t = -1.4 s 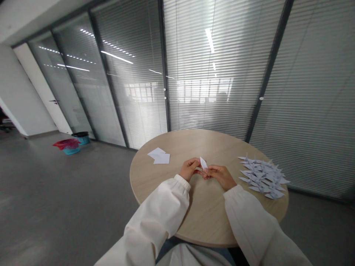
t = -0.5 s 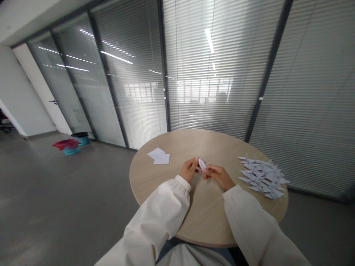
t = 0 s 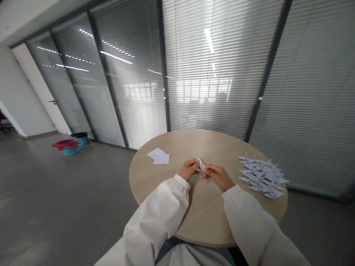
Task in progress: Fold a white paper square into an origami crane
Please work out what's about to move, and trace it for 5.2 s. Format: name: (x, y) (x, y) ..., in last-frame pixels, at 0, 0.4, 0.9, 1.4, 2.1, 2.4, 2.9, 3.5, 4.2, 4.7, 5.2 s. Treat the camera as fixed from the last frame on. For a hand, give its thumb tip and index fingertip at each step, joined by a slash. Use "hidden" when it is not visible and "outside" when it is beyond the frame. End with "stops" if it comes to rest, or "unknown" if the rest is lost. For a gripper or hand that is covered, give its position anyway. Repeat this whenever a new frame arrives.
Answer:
left hand: (202, 162)/(205, 165) (205, 167)/(204, 167) (206, 170)/(205, 167) (203, 165)/(202, 166) (204, 166)/(206, 166) (204, 166)/(205, 167) (204, 164)/(203, 167) (202, 163)/(202, 168) (202, 167)/(204, 171) (207, 168)/(206, 165) (204, 165)/(203, 164)
right hand: (205, 170)/(203, 174) (205, 171)/(204, 175) (206, 171)/(203, 174) (204, 170)/(201, 173) (206, 170)/(204, 174) (206, 169)/(203, 174) (204, 169)/(201, 172) (206, 169)/(202, 171) (205, 172)/(200, 173) (208, 166)/(205, 166) (207, 166)/(204, 162)

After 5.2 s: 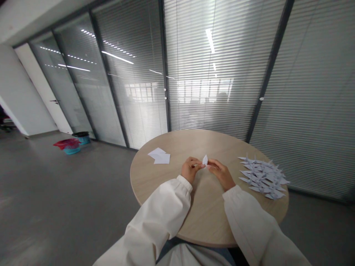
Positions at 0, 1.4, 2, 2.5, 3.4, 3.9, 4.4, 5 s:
white folded origami paper: (205, 161) (205, 168) stops
right hand: (208, 167)/(205, 163) (205, 171)/(205, 172) (204, 173)/(209, 168) (204, 173)/(209, 170) (205, 171)/(204, 179) (203, 172)/(203, 179) (204, 171)/(203, 179) (206, 169)/(207, 178)

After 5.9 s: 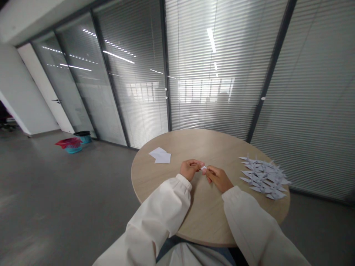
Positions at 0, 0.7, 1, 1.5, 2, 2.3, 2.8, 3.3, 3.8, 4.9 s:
right hand: (205, 171)/(205, 177) (204, 170)/(206, 162) (205, 169)/(205, 164) (206, 168)/(205, 163) (209, 165)/(208, 165) (210, 165)/(209, 165) (210, 166)/(208, 166) (211, 164)/(210, 165) (211, 165)/(209, 165) (208, 166)/(208, 166)

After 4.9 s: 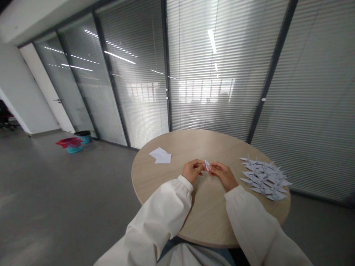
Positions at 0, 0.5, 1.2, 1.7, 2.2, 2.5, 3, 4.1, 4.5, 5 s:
right hand: (209, 167)/(208, 167) (208, 168)/(209, 169) (205, 171)/(204, 175) (205, 172)/(203, 178) (205, 172)/(203, 178) (204, 174)/(201, 179) (204, 173)/(201, 178) (206, 170)/(203, 176) stops

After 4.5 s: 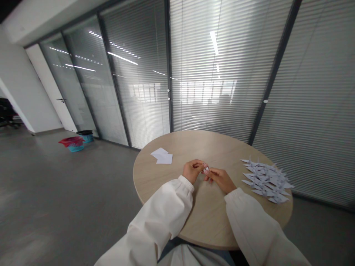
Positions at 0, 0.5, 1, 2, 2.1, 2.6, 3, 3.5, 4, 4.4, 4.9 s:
right hand: (206, 171)/(204, 178) (208, 170)/(205, 175) (212, 166)/(209, 170) (216, 164)/(213, 171) (216, 164)/(213, 171) (216, 165)/(212, 171) (215, 165)/(211, 171) (215, 165)/(211, 171) (215, 165)/(211, 171) (214, 166)/(211, 171) (211, 167)/(210, 169)

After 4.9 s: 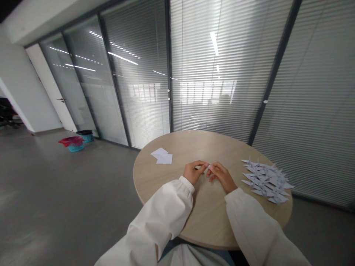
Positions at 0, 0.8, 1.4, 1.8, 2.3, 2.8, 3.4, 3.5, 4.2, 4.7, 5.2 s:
left hand: (208, 165)/(210, 166) (205, 162)/(205, 164) (200, 159)/(200, 162) (202, 161)/(202, 164) (203, 163)/(204, 165) (204, 164)/(203, 165) (200, 161)/(199, 163) (200, 162)/(199, 164) (205, 163)/(204, 165) (203, 161)/(203, 162) (209, 169)/(207, 168)
right hand: (211, 167)/(210, 170) (212, 168)/(209, 170) (212, 168)/(212, 172) (211, 169)/(210, 172) (211, 169)/(210, 172) (211, 169)/(210, 172) (213, 168)/(217, 162) (211, 170)/(214, 164) (215, 167)/(213, 165) (215, 167)/(212, 166) (212, 169)/(210, 163)

